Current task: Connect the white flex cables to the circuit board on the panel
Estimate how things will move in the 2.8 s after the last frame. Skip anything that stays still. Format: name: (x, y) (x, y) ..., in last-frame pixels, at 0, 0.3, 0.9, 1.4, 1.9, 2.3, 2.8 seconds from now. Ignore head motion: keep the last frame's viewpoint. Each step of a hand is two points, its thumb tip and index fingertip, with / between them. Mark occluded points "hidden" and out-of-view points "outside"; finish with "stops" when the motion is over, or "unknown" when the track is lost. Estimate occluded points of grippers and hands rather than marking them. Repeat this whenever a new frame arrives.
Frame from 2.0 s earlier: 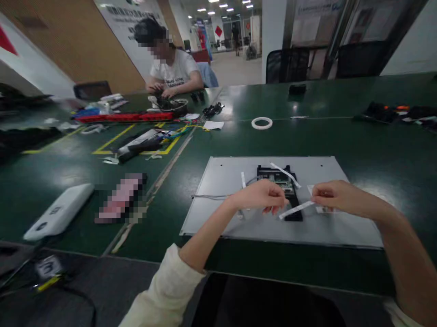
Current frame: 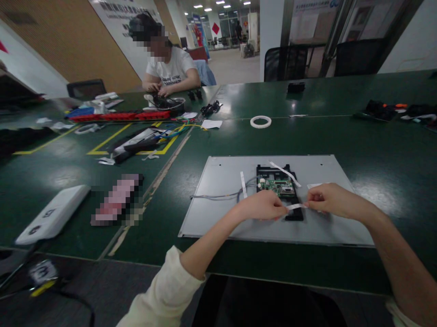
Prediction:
left hand: (291, 211)/(277, 222) (292, 208)/(275, 218) (288, 207)/(278, 215) (289, 209)/(279, 214) (289, 208)/(279, 213) (287, 208)/(279, 213) (287, 209)/(276, 210)

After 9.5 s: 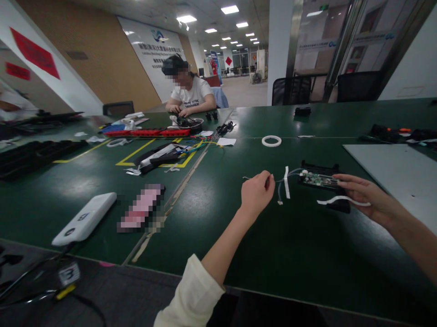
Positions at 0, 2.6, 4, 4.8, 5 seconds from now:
green circuit board in black bracket: (320, 180) (279, 198) (281, 200) (283, 198) (283, 194)
white flat strip: (343, 198) (296, 217) (296, 217) (298, 211) (301, 207)
white flat strip: hidden (366, 167) (264, 206) stops
white flat strip: (287, 183) (249, 192) (249, 192) (249, 192) (253, 189)
left hand: (273, 178)/(271, 184) (292, 208)/(289, 191) (289, 214)/(288, 191) (291, 208)/(288, 190) (291, 205)/(290, 189)
right hand: (335, 187)/(331, 179) (357, 173)/(347, 175) (367, 179)/(383, 170) (382, 186)/(394, 187) (380, 188)/(391, 185)

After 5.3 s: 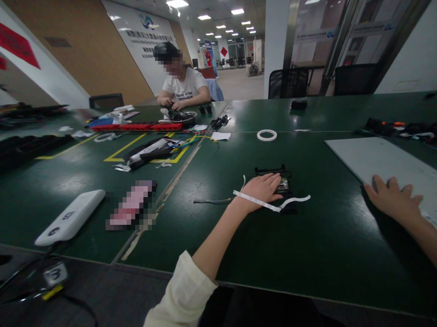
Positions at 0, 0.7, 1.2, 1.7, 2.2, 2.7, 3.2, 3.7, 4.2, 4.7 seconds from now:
grey metal display panel: (393, 173) (362, 191) (331, 197) (313, 202) (297, 206) stops
green circuit board in black bracket: (276, 184) (273, 178) (273, 179) (273, 180) (275, 182) (280, 188) (282, 189) (286, 189) (291, 191) (292, 192)
white flat strip: (294, 199) (290, 195) (292, 195) (292, 197) (296, 200) (300, 208) (313, 210) stops
white flat strip: (257, 201) (253, 199) (255, 199) (256, 201) (259, 203) (265, 208) (268, 210) (267, 209) (250, 193) (249, 192)
left hand: (282, 197)/(282, 179) (278, 192)/(278, 173) (280, 193)/(279, 174) (280, 194)/(279, 176) (283, 198)/(282, 180) (289, 206)/(288, 187) (292, 206)/(290, 187) (296, 207)/(292, 188) (262, 177)/(262, 173) (264, 181)/(259, 182)
right hand: (366, 185)/(374, 181) (331, 207)/(328, 188) (319, 225)/(307, 201) unknown

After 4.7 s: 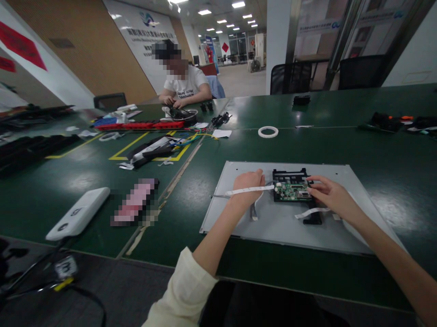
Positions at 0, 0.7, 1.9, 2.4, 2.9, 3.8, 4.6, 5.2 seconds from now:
white flat strip: (249, 189) (256, 194) (262, 199) (275, 195) (308, 168) (308, 179) stops
left hand: (264, 178)/(259, 180) (271, 178)/(270, 178) (272, 181)/(274, 178) (273, 181)/(273, 180) (270, 174)/(274, 166) (299, 176)/(301, 173) (296, 174)/(300, 171) (275, 161)/(281, 152)
right hand: (308, 190)/(306, 181) (324, 191)/(321, 192) (308, 189)/(302, 188) (301, 204)/(298, 201) (325, 177)/(323, 174) (320, 183)/(318, 179) (319, 190)/(320, 186) (327, 190)/(316, 189)

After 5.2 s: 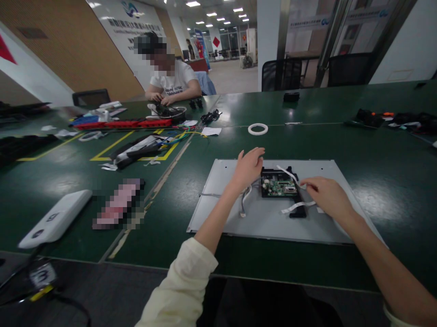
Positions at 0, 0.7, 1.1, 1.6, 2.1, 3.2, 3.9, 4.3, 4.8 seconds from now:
white flat strip: (245, 196) (245, 196) (245, 196) (243, 194) (243, 186) (241, 189) (249, 187) (251, 184) (257, 179)
left hand: (260, 159)/(266, 151) (239, 164)/(244, 161) (239, 166)/(243, 165) (247, 175)/(244, 177) (257, 174)/(256, 177) (253, 186)/(252, 181) (243, 202)/(242, 197) (238, 198)/(246, 191) (259, 187)/(263, 184)
right hand: (310, 187)/(300, 186) (307, 187)/(300, 187) (305, 187)/(302, 191) (290, 176)/(285, 177) (278, 179)/(273, 168) (258, 187)/(256, 187) (273, 177)/(273, 175) (274, 177)/(275, 172) (275, 178)/(277, 174)

